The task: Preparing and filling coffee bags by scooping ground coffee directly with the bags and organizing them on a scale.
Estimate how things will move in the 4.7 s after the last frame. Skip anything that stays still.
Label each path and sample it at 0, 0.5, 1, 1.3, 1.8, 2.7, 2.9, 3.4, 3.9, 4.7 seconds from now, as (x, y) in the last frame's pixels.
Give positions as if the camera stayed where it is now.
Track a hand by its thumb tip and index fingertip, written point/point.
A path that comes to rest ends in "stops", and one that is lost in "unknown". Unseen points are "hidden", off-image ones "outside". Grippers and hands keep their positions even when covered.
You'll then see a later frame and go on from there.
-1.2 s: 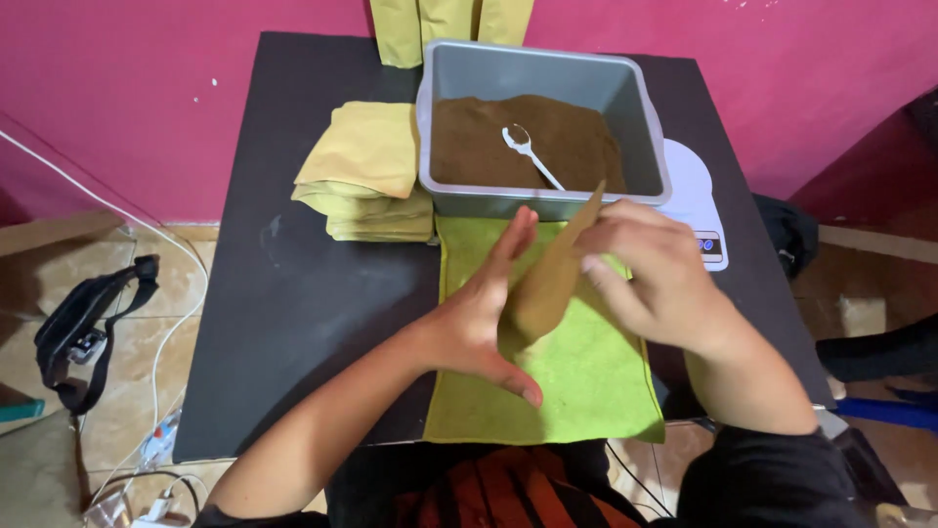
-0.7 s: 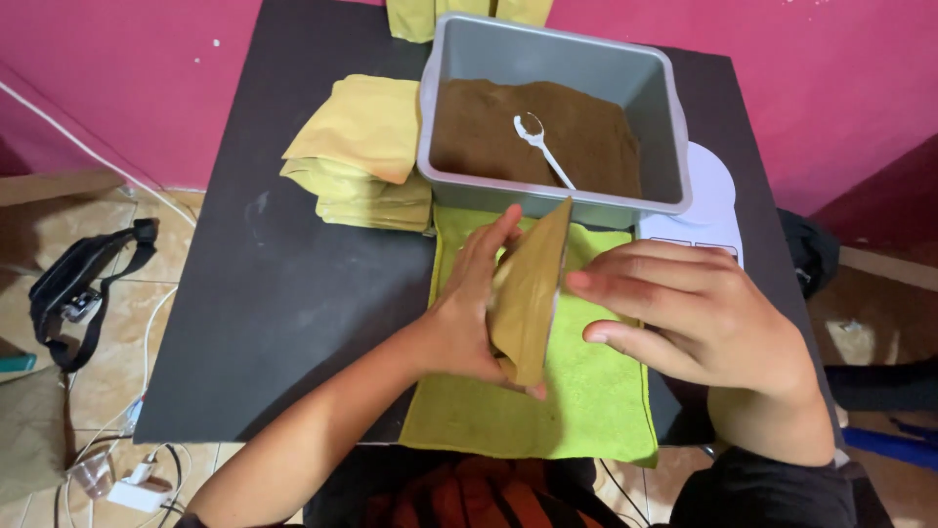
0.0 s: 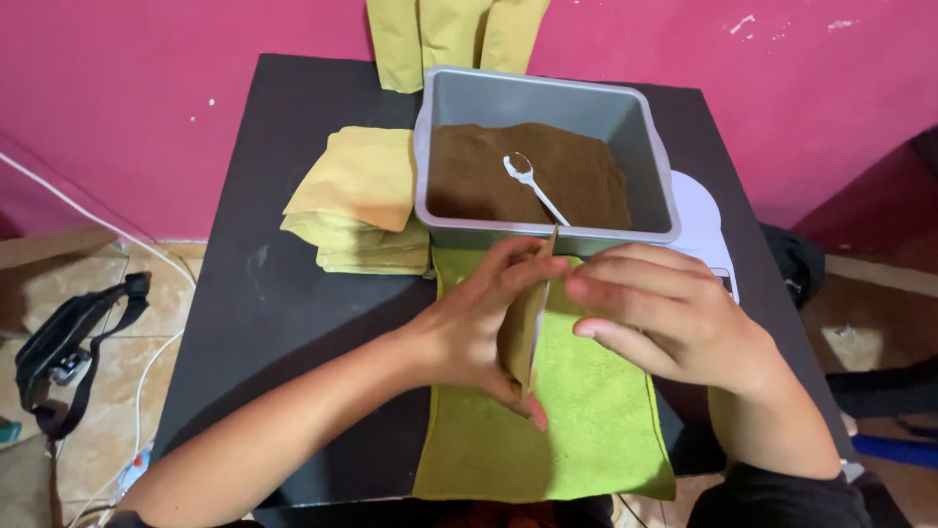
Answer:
yellow-brown paper coffee pouch: (525, 320) (519, 316) (515, 340) (515, 341) (515, 349) (511, 349) (524, 335) (552, 332) (596, 293) (581, 339)
left hand: (531, 423)/(559, 265) (493, 418)/(573, 233) (504, 332)/(566, 289) (486, 330)/(553, 276) (501, 319)/(519, 299) (527, 289)/(504, 288) (522, 261)/(494, 274) (580, 308)/(535, 288) (599, 401)/(630, 142) (554, 408)/(560, 286)
right hand: (577, 329)/(568, 289) (591, 338)/(550, 272) (622, 371)/(580, 306) (602, 361)/(562, 297) (559, 328)/(543, 310) (569, 296)/(572, 307) (588, 319)/(589, 310) (636, 330)/(641, 324) (657, 313)/(657, 307) (606, 263)/(600, 254)

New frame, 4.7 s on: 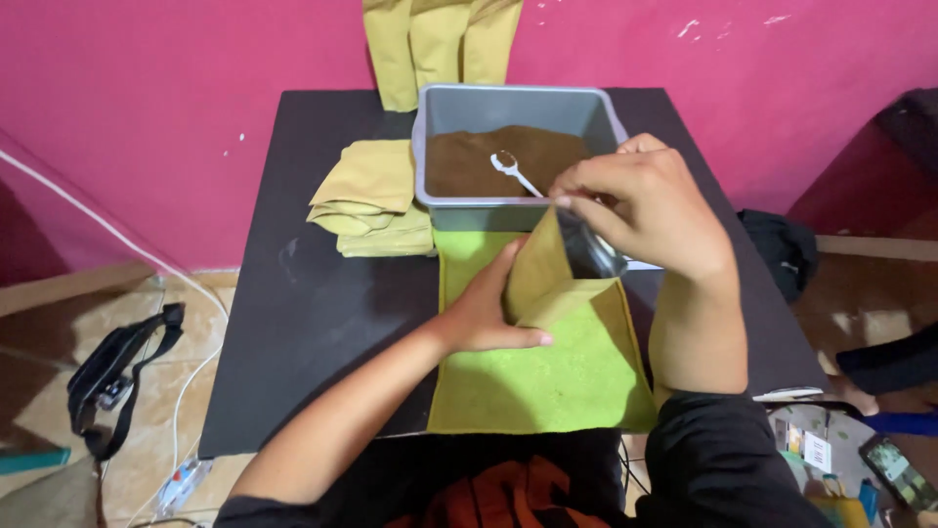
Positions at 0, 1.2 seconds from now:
yellow-brown paper coffee pouch: (557, 271) (544, 255)
left hand: (543, 337)/(541, 239) (529, 335)/(522, 274)
right hand: (566, 198)/(559, 191) (539, 325)/(532, 270)

